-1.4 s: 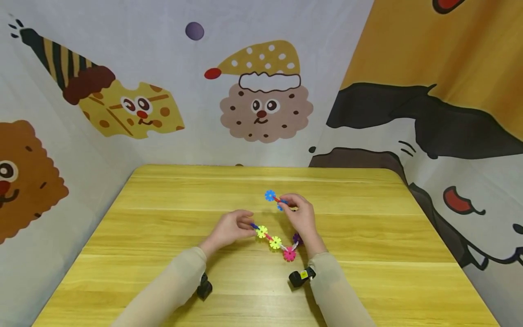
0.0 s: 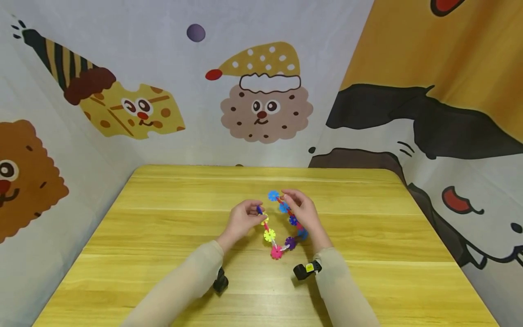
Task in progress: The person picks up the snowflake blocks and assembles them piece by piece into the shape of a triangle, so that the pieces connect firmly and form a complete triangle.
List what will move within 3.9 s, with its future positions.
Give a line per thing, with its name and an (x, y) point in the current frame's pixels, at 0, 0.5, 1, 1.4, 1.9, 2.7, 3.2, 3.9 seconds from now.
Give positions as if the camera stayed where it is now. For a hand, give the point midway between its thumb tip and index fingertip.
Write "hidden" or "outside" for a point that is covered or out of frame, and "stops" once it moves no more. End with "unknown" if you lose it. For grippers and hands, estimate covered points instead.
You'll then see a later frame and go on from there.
colorful snowflake block assembly: (281, 230) (273, 228) (273, 231) (274, 233) (274, 233) (273, 233) (268, 232) (267, 228)
left hand: (265, 212) (264, 203) (269, 206) (274, 209) (275, 210) (275, 205) (267, 205) (266, 202)
right hand: (284, 195) (284, 194) (282, 198) (281, 199) (280, 200) (279, 202) (285, 223) (284, 228)

